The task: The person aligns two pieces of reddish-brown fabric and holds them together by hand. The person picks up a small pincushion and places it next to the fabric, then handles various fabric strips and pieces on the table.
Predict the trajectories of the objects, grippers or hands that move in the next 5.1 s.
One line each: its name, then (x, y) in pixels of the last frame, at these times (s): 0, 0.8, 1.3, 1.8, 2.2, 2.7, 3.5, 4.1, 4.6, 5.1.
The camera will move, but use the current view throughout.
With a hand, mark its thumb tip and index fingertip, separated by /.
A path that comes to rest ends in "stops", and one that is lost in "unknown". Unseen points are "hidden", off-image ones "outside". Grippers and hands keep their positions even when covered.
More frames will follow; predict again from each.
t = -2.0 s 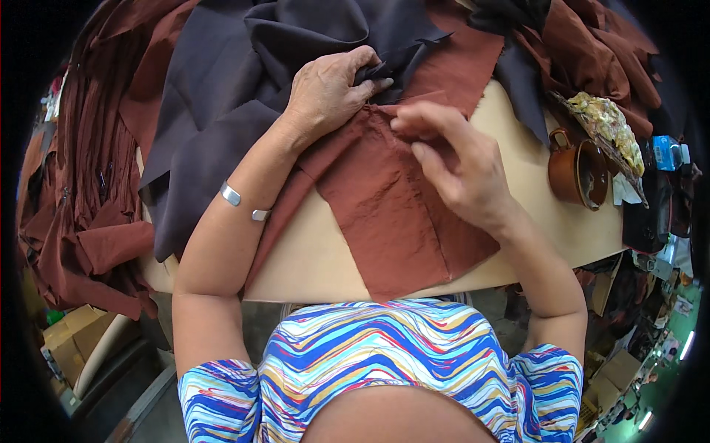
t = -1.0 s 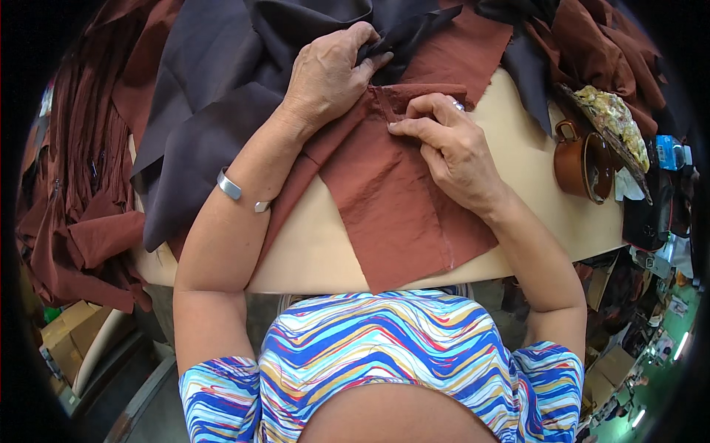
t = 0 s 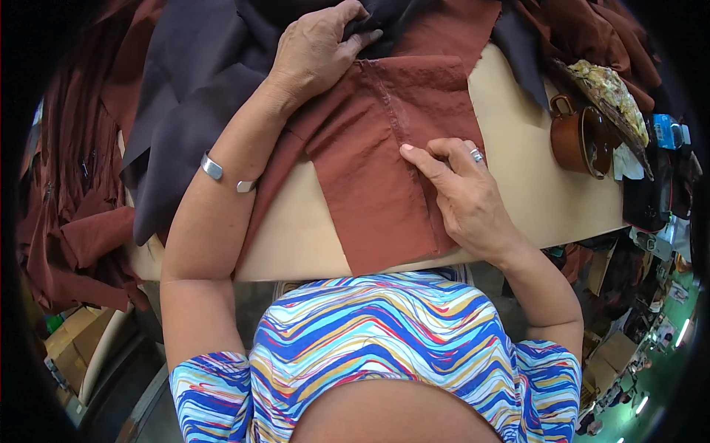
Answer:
reddish-brown fabric piece with dark lining: (316, 91) (319, 94) (318, 71) (324, 63) (314, 65) (306, 69) (307, 70) (306, 82) (303, 81) (302, 92)
left hand: (367, 32)/(352, 24) (365, 32)/(348, 24) (359, 36)/(344, 25) (362, 38)/(347, 27) (370, 44)/(358, 34) (351, 66)/(332, 43) (362, 49)/(347, 40) (336, 76)/(323, 48) (332, 57)/(331, 34) (305, 113)/(290, 67)
right hand: (438, 188)/(412, 157) (450, 256)/(429, 232) (596, 194)/(596, 159) (584, 182)/(585, 147) (589, 198)/(589, 174) (418, 135)/(394, 116) (427, 113)/(409, 87) (422, 113)/(394, 86) (407, 106)/(373, 85) (417, 120)/(394, 106)

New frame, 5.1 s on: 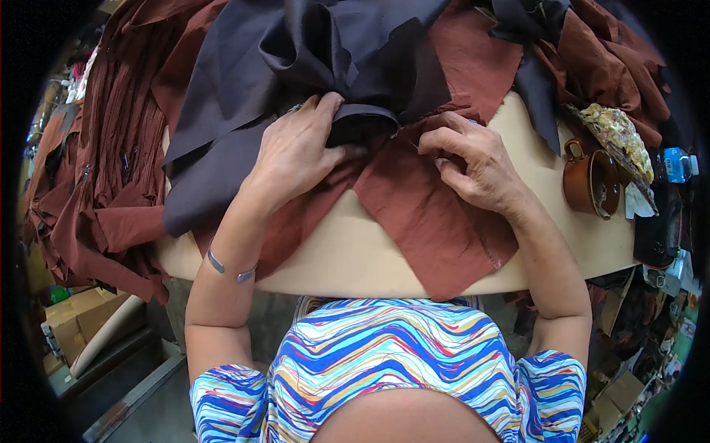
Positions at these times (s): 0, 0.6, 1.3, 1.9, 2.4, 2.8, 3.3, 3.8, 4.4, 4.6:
reddish-brown fabric piece with dark lining: (346, 127) (352, 126) (350, 121) (358, 102) (355, 114) (353, 108) (353, 114) stops
left hand: (347, 146)/(335, 102) (341, 132)/(345, 104) (336, 122)/(352, 93) (352, 67)/(362, 35) (406, 123)/(406, 86) (396, 83)/(388, 69) (399, 86)/(393, 76) (400, 89)/(385, 77) (379, 107)/(376, 97) (379, 109)/(372, 100)
right hand: (445, 162)/(426, 148) (439, 180)/(416, 163) (436, 180)/(414, 164) (434, 176)/(409, 154) (433, 179)/(411, 157) (443, 169)/(422, 148) (437, 127)/(412, 103) (436, 136)/(416, 119) (438, 139)/(414, 118) (442, 164)/(421, 146)

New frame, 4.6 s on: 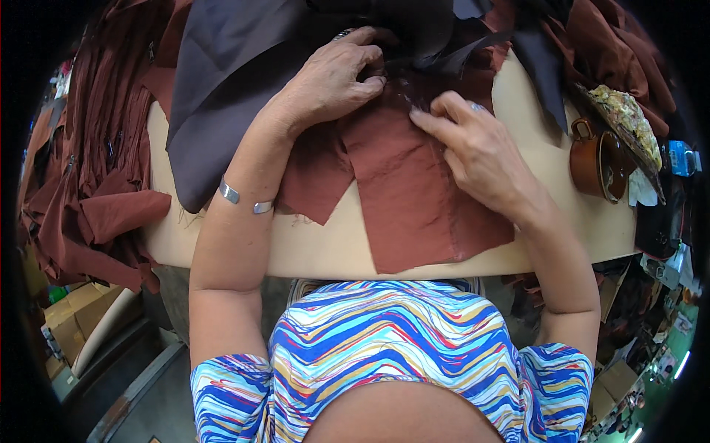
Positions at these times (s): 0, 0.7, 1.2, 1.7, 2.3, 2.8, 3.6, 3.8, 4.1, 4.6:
reddish-brown fabric piece with dark lining: (346, 89) (373, 76) (363, 83) (359, 90) (353, 97) (358, 98) (363, 90) (354, 93) (359, 92) (360, 92)
left hand: (378, 79)/(370, 70) (369, 79)/(357, 69) (379, 80)/(367, 64) (382, 76)/(374, 69) (380, 75)/(370, 63) (380, 74)/(366, 62) (374, 76)/(361, 63) (379, 74)/(368, 63) (376, 75)/(368, 60) (373, 73)/(370, 55)
right hand: (446, 136)/(423, 117) (589, 199)/(609, 171) (599, 210)/(613, 194) (449, 134)/(423, 114) (463, 214)/(445, 185) (486, 266)/(480, 256) (595, 205)/(615, 185) (573, 215)/(575, 196) (467, 198)/(444, 179) (482, 261)/(463, 250)

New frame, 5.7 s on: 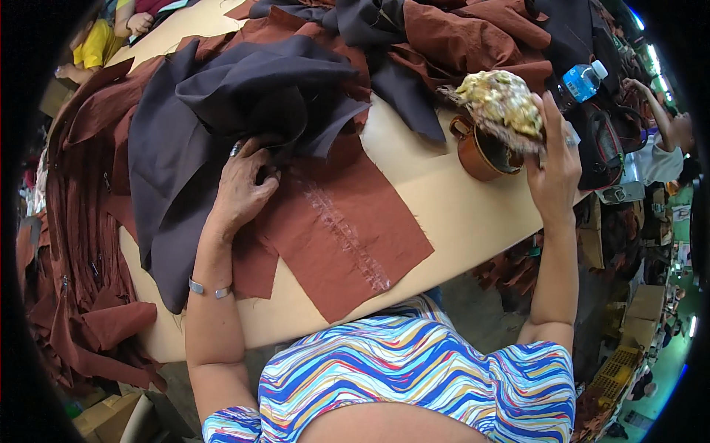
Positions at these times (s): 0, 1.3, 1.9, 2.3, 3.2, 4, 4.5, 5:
reddish-brown fabric piece with dark lining: (266, 161) (233, 134) (233, 204) (231, 199) (203, 150) (206, 140) (174, 170) (196, 197)
crusty yellowish mug cover: (499, 107) (495, 131) stops
left hand: (273, 175)/(268, 168) (160, 152)/(166, 141) (178, 310)/(148, 262) (173, 309)/(157, 277) (44, 190)/(46, 163) (237, 201)/(238, 193) (59, 277)/(56, 264) (240, 166)/(218, 129)
right hand: (534, 148)/(541, 96) (434, 160)/(432, 116) (291, 97)/(295, 53) (289, 91)/(285, 57) unknown

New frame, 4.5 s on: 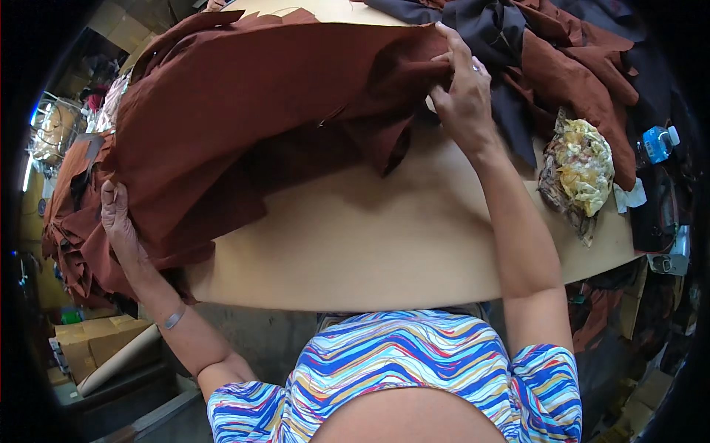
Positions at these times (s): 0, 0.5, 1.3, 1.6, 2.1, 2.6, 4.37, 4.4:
reddish-brown fabric piece with dark lining: (283, 122) (309, 150) (348, 162) (349, 177) (361, 174) (368, 171) (363, 175) (363, 175)
left hand: (123, 187)/(123, 175) (364, 136)/(353, 97) (357, 238)/(370, 228) (353, 241)/(374, 228) (425, 184)/(430, 171) (384, 147)/(378, 114) unknown
right hand: (432, 87)/(440, 28) (443, 168)/(429, 128) (411, 152)/(396, 130) (462, 195)/(463, 173) (466, 159)/(488, 118) (461, 135)/(467, 94) (590, 221)/(603, 188) (583, 220)/(595, 189)

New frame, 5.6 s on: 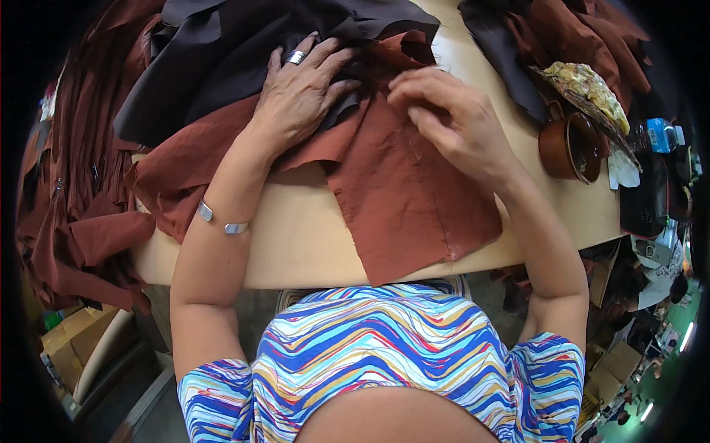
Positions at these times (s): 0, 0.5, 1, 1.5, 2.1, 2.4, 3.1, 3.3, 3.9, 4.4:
left hand: (349, 85)/(350, 52) (352, 79)/(356, 51) (350, 80)/(355, 49) (345, 79)/(352, 47) (331, 79)/(342, 49) (336, 79)/(344, 48) stops
right hand: (419, 113)/(405, 99) (403, 100)/(378, 84) (421, 127)/(399, 120) (433, 160)/(408, 144) (581, 199)/(596, 168) (568, 187)/(581, 151) (472, 193)/(450, 174) (438, 178)/(412, 162) (448, 251)/(435, 226) (454, 273)/(444, 254)

